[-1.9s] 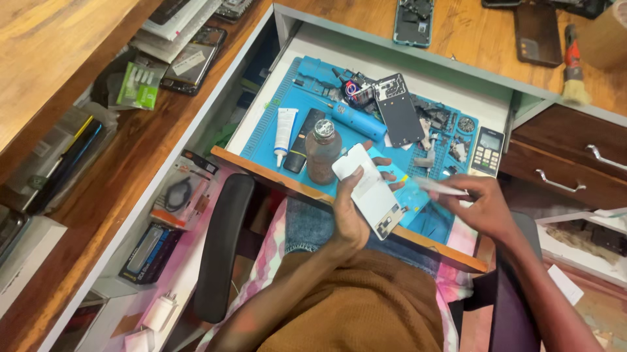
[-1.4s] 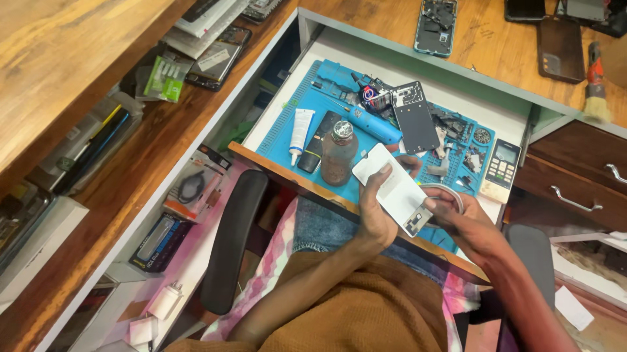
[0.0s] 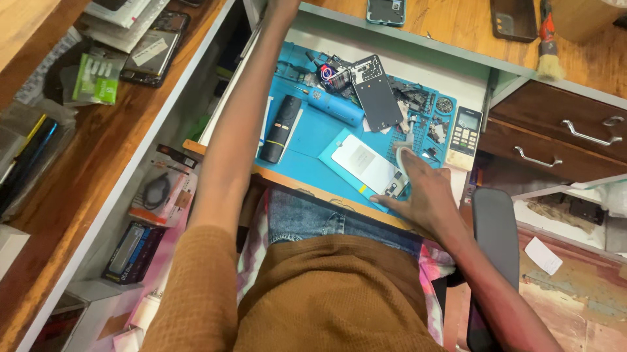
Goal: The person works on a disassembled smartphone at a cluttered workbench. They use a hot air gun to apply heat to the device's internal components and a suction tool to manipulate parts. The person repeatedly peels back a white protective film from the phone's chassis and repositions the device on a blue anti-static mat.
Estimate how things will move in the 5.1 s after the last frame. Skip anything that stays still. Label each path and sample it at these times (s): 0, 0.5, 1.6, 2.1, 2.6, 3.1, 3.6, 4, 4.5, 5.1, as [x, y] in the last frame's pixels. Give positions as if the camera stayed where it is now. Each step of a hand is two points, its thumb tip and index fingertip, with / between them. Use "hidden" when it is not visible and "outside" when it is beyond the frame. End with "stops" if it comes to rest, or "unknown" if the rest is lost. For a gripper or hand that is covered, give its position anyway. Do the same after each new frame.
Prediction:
white phone screen panel: [370, 166] [364, 165] [350, 169] [352, 164] [335, 154] stops
thin roll of tape: [404, 161] [394, 169] [403, 147] [423, 142] [367, 153] [352, 171] [353, 168] [357, 170] [364, 171] [375, 188]
light blue protective film with yellow tabs: [358, 171] [358, 171] [346, 173] [336, 156] stops
right hand: [374, 200]/[403, 150] [370, 202]/[388, 155] [434, 139]/[417, 124] [449, 133]/[438, 117] [377, 173]/[373, 152] [353, 189]/[349, 170] [348, 192]/[345, 165] [347, 191]/[347, 164] [346, 190]/[350, 165] [364, 179]/[365, 171]

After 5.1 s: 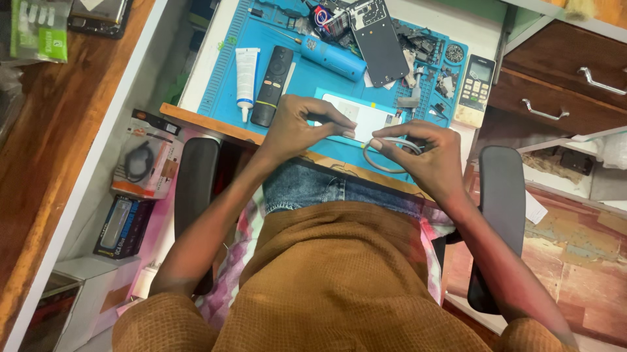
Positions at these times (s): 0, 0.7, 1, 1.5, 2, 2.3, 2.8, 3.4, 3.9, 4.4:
thin roll of tape: [392, 155] [390, 164] [387, 145] [363, 121] [360, 122] [360, 122] [359, 121] [359, 121] [364, 125] [373, 125]
left hand: [348, 130]/[351, 123] [356, 148]/[358, 139] [349, 128]/[353, 118] [323, 112]/[316, 95] [323, 115]/[317, 96] [323, 116]/[318, 96] [323, 116]/[318, 96] [324, 114]/[322, 96] [326, 110]/[330, 96] [327, 109]/[327, 92]
right hand: [380, 145]/[380, 135] [371, 151]/[371, 139] [370, 138]/[368, 126] [345, 101]/[343, 92] [342, 100]/[341, 93] [341, 101]/[342, 94] [341, 101]/[342, 96] [340, 101]/[341, 96] [341, 107]/[342, 89] [351, 115]/[349, 101]

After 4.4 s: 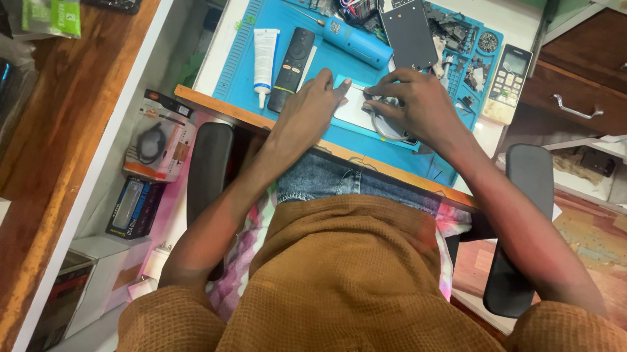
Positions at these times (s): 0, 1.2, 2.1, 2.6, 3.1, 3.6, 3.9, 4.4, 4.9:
thin roll of tape: [394, 118] [393, 118] [420, 135] [425, 134] [439, 138] [438, 137] [440, 140] [446, 141] [449, 143]
left hand: [346, 100]/[346, 82] [356, 110]/[358, 88] [355, 114]/[359, 89] [356, 134]/[349, 84] [355, 130]/[352, 82] [357, 136]/[356, 79] [389, 148]/[398, 96] stops
right hand: [370, 107]/[369, 93] [369, 107]/[370, 91] [388, 118]/[384, 104] [394, 123]/[388, 104] [409, 126]/[404, 110] [407, 126]/[403, 111] [409, 128]/[408, 105] [419, 133]/[414, 113] [421, 134]/[414, 113]

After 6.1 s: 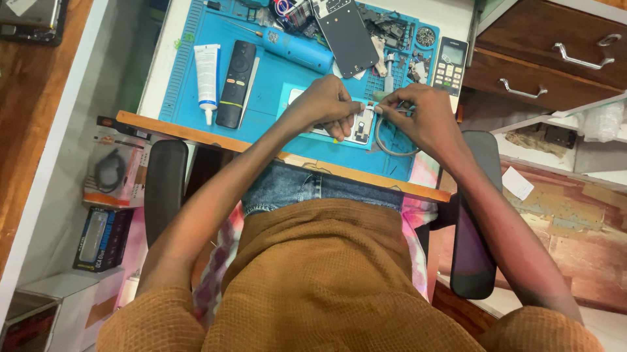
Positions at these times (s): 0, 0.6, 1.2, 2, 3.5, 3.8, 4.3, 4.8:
white phone screen panel: [333, 122] [333, 122] [333, 122] [334, 117] [326, 112] [328, 121] [317, 120] [317, 120]
thin roll of tape: [399, 132] [397, 135] [405, 119] [403, 141] [414, 138] [395, 151] [345, 127] [336, 122]
left hand: [362, 107]/[349, 124] [364, 107]/[354, 121] [354, 91]/[349, 111] [348, 135]/[343, 97] [297, 117]/[282, 100] [290, 105]/[289, 92] [309, 97]/[303, 101] [275, 82]/[272, 86]
right hand: [382, 111]/[387, 104] [378, 116]/[383, 109] [396, 102]/[398, 98] [390, 121]/[390, 109] [398, 121]/[398, 108] [379, 140]/[374, 129] [331, 110]/[327, 93] [316, 99]/[315, 93]

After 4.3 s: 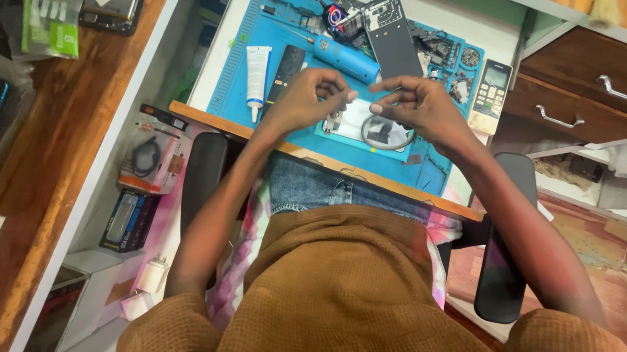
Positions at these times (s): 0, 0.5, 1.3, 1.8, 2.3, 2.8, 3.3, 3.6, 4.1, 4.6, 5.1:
thin roll of tape: [388, 130] [376, 125] [366, 121] [371, 124] [370, 124] [371, 126] [381, 127] stops
left hand: [356, 97]/[347, 101] [322, 80]/[317, 85] [327, 97]/[326, 87] [328, 98]/[326, 87] [329, 97]/[330, 86] [330, 98]/[332, 93] stops
right hand: [377, 112]/[373, 95] [359, 101]/[358, 95] [350, 95]/[352, 87] [353, 101]/[353, 91] [353, 100]/[354, 92] [354, 104]/[351, 87] [358, 112]/[355, 100] [359, 106]/[356, 97] [361, 113]/[357, 100] stops

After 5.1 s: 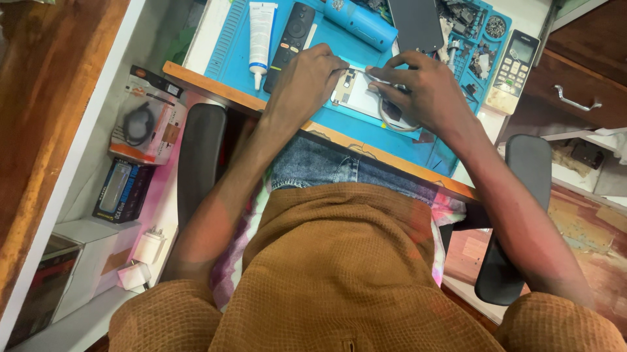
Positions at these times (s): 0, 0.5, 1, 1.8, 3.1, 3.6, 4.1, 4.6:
thin roll of tape: [401, 109] [401, 109] [399, 114] [409, 125] [424, 121] [426, 121] [436, 119] [438, 129]
left hand: [343, 70]/[344, 64] [343, 71]/[345, 65] [355, 81]/[356, 69] [361, 114]/[359, 70] [360, 121]/[366, 74] [361, 122]/[368, 76] [361, 124]/[375, 80] [362, 124]/[373, 80]
right hand: [376, 89]/[371, 73] [376, 88]/[371, 76] [370, 94]/[368, 78] [383, 106]/[378, 83] [395, 112]/[392, 89] [394, 114]/[390, 91] [401, 116]/[394, 91] [409, 120]/[402, 98]

